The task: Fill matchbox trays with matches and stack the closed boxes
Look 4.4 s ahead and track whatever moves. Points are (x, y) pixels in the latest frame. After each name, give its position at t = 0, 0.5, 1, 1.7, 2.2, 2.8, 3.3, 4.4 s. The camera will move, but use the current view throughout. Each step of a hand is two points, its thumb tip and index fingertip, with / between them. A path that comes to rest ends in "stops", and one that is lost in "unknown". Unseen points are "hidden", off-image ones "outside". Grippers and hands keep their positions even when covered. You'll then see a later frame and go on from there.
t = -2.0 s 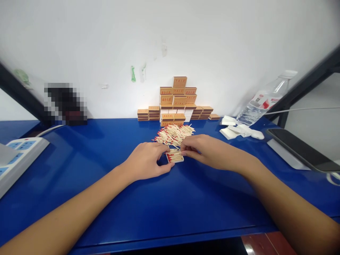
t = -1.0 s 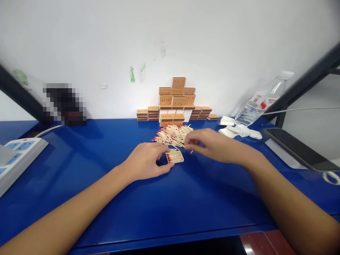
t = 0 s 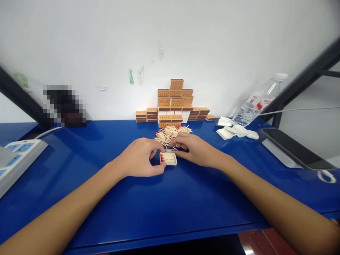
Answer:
left hand: (164, 165)/(164, 158) (164, 167)/(164, 162) (165, 168)/(164, 163) (165, 166)/(165, 160) (166, 165)/(159, 164) stops
right hand: (172, 151)/(172, 149) (176, 152)/(180, 153) (175, 152)/(179, 153) (177, 153)/(181, 155) (172, 155)/(174, 156) (171, 159)/(173, 160) (174, 160)/(175, 163) (169, 160)/(171, 164)

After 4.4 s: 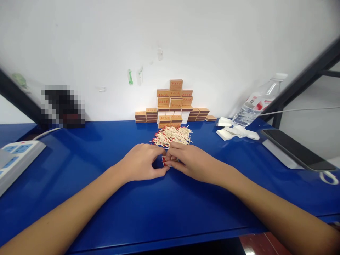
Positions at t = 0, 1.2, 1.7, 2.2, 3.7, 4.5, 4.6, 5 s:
white matchbox tray: (166, 161) (169, 162) (169, 162) (170, 162) (169, 157) (167, 148) (166, 146) (164, 142)
orange matchbox sleeve: (211, 118) (211, 118) (211, 118) (211, 118) (211, 116) (211, 111) (211, 110) (179, 136)
left hand: (166, 166)/(160, 164) (167, 167)/(162, 163) (167, 167)/(158, 165) (167, 167)/(159, 165) (166, 163)/(163, 157) (164, 155)/(161, 147) (164, 153)/(160, 144) (162, 149)/(159, 141)
right hand: (168, 162)/(171, 165) (171, 157)/(171, 159) (169, 158)/(170, 162) (170, 157)/(172, 160) (212, 114)/(215, 117) unknown

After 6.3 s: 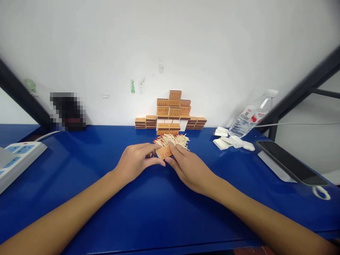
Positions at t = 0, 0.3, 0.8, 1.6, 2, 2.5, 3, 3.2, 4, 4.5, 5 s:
orange matchbox sleeve: (164, 152) (160, 140) (136, 118) (141, 116) stops
left hand: (166, 164)/(162, 150) (157, 147)/(154, 137) (134, 122)/(133, 120) (145, 119)/(136, 117) (146, 119)/(137, 117) (146, 119)/(136, 113) (147, 131)/(141, 128) (149, 142)/(148, 137) (170, 174)/(169, 165) (170, 171)/(168, 163) (169, 170)/(168, 159)
right hand: (167, 159)/(166, 146) (173, 149)/(171, 136) (185, 137)/(186, 140) (184, 139)/(186, 143) (184, 140)/(187, 144) (184, 140)/(186, 144) (220, 131)/(223, 130) (221, 134)/(222, 133) (181, 138)/(184, 142) (180, 138)/(185, 139) (182, 138)/(184, 138)

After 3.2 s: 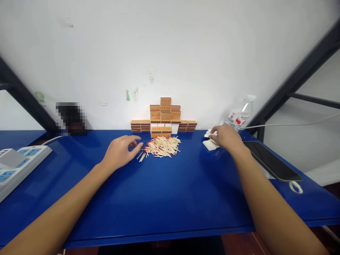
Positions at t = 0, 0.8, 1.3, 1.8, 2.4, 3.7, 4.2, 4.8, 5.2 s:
small bunch of matches: hidden hidden hidden (174, 140) (174, 140) (160, 160) (161, 162) stops
left hand: (142, 144)/(141, 140) (160, 173)/(160, 165) (160, 170)/(159, 163) (160, 169)/(159, 160) (159, 168)/(159, 162) (158, 165)/(156, 161) (158, 167)/(157, 162) stops
right hand: (211, 136)/(212, 135) (172, 140)/(175, 144) (172, 140)/(177, 142) (173, 141)/(176, 140) (174, 141)/(177, 143) (162, 162)/(159, 161) (162, 161)/(163, 163) (161, 163)/(163, 165) (168, 151)/(170, 154)

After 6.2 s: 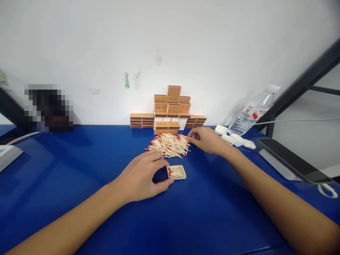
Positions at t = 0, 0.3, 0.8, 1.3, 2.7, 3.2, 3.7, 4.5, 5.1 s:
white matchbox tray: (176, 172) (176, 172) (176, 172) (176, 170) (170, 164) (171, 165) (174, 168) stops
small bunch of matches: hidden (187, 138) (184, 137) (185, 138) (170, 159) (170, 162) (174, 166) stops
left hand: (172, 179)/(169, 171) (172, 179)/(169, 171) (172, 179)/(169, 170) (172, 177)/(169, 170) (166, 169)/(164, 163) (166, 169)/(163, 164) (168, 172)/(167, 166) (170, 173)/(169, 163) (164, 170)/(164, 173)
right hand: (187, 138)/(189, 141) (189, 138)/(190, 141) (181, 140)/(185, 140) (185, 139)/(191, 143) (175, 161)/(174, 162) (174, 162)/(172, 164) (170, 156)/(174, 159) (178, 165)/(183, 165) (180, 165)/(184, 169)

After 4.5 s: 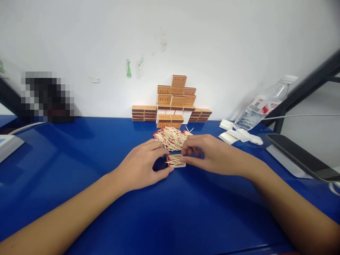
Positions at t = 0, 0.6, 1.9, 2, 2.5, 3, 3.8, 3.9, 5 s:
left hand: (172, 167)/(171, 157) (167, 164)/(166, 166) (170, 162)/(170, 164) (170, 161)/(171, 163) (166, 160)/(166, 161) (174, 169)/(172, 152) (174, 169)/(174, 154) (174, 169)/(174, 158) (173, 168)/(175, 163)
right hand: (181, 159)/(186, 159) (183, 159)/(187, 163) (181, 155)/(182, 156) (181, 155)/(182, 157) (181, 165)/(186, 163) (178, 167)/(178, 156) (178, 162)/(178, 157) (178, 160)/(178, 158) (179, 157)/(176, 159)

